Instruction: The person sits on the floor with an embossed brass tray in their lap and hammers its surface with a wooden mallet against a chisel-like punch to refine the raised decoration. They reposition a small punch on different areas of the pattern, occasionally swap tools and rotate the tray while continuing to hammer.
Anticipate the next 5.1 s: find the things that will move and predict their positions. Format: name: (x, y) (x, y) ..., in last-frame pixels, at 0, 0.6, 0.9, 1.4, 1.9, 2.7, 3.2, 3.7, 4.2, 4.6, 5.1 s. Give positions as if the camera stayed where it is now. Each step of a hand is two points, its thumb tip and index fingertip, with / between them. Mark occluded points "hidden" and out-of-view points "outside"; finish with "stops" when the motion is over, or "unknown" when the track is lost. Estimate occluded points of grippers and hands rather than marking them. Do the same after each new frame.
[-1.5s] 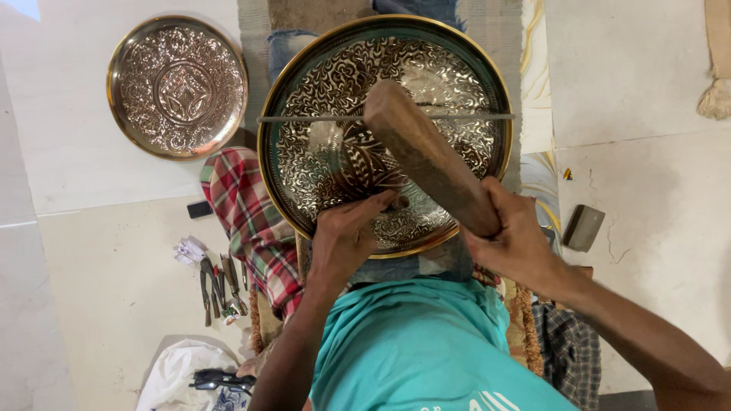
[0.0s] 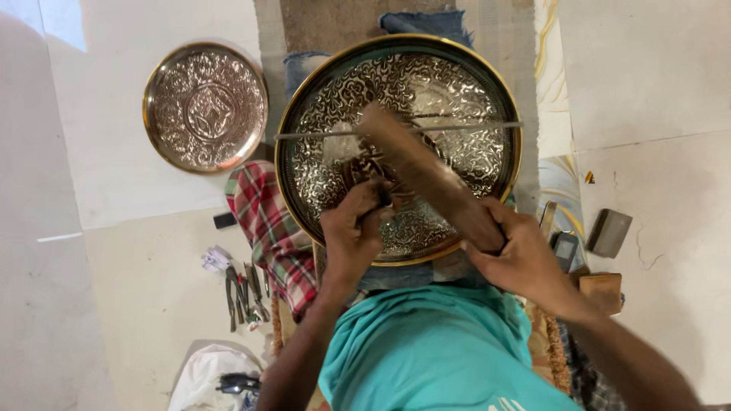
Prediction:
wooden mallet stick: (434, 180) (474, 198) (457, 199) (474, 192) (448, 203) (487, 194) (467, 193) (453, 193) (613, 101) (589, 133) (523, 184)
small metal punch: (380, 194) (424, 211) (421, 209) (427, 211) (416, 214) (429, 213) (432, 212) (429, 210) (318, 218) (306, 165) (356, 203)
left hand: (377, 208)/(387, 189) (383, 220)/(419, 196) (382, 219)/(420, 196) (382, 222)/(420, 202) (382, 224)/(425, 198) (385, 223)/(423, 196) (386, 221)/(423, 198) (386, 227)/(420, 199) (330, 210)/(327, 211) (311, 161)/(304, 149) (369, 215)/(368, 203)
right hand: (474, 246)/(477, 210) (481, 263)/(493, 241) (503, 250)/(511, 224) (498, 257)/(506, 227) (493, 256)/(502, 231) (487, 248)/(497, 220) (489, 258)/(501, 234) (491, 256)/(503, 228) (514, 192)/(532, 180) (501, 213)/(515, 208) (473, 249)/(483, 238)

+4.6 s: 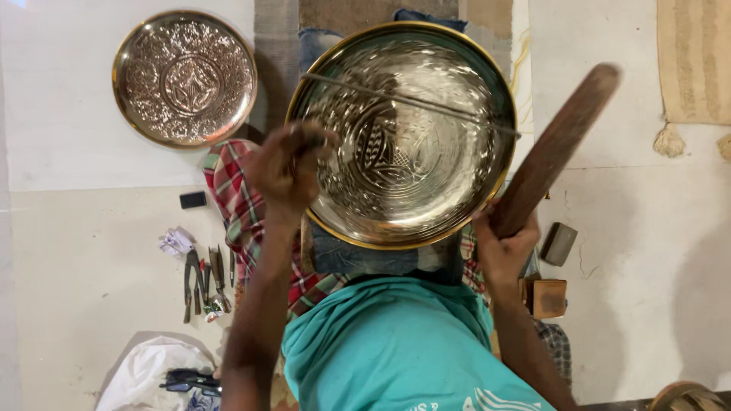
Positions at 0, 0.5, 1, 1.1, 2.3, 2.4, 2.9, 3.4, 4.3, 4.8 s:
wooden mallet stick: (556, 148) (496, 190) (434, 209) (423, 206) (427, 169) (441, 193) (425, 189) (398, 195) (404, 196) (418, 174)
small metal punch: (308, 142) (351, 186) (365, 217) (365, 218) (358, 216) (357, 222) (358, 219) hidden hidden (353, 207)
left hand: (314, 138)/(309, 126) (362, 199)/(363, 187) (350, 227)/(360, 207) (350, 229)/(360, 207) (347, 235)/(355, 205) (345, 237)/(351, 205) (348, 238)/(348, 203) (347, 237)/(353, 204) (348, 228)/(362, 207) (359, 210)/(365, 190)
right hand: (477, 214)/(489, 209) (447, 246)/(457, 236) (452, 249)/(462, 224) (458, 249)/(465, 217) (498, 217)/(492, 197) (500, 219)/(493, 191) (492, 214)/(481, 185) (463, 226)/(459, 194) (467, 223)/(467, 200) (437, 235)/(445, 218)

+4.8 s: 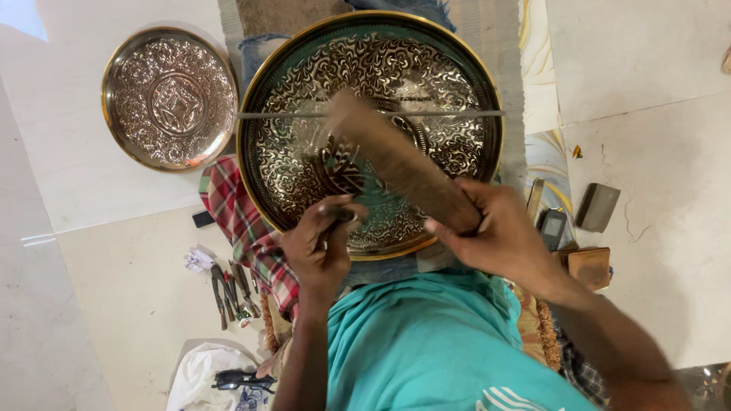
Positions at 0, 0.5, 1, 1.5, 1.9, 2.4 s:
wooden mallet stick: (408, 166) (406, 187) (355, 183) (354, 189) (352, 155) (362, 192)
small metal punch: (340, 215) (371, 213) (367, 211) (363, 208) (360, 206) hidden
left hand: (349, 215)/(349, 197) (345, 218)/(368, 200) (343, 218)/(356, 212) (340, 222)/(357, 207) stops
right hand: (436, 230)/(444, 209) (446, 261)/(453, 219) (451, 248)/(442, 193) (445, 242)/(440, 193) (442, 235)/(436, 188) (439, 246)/(434, 192)

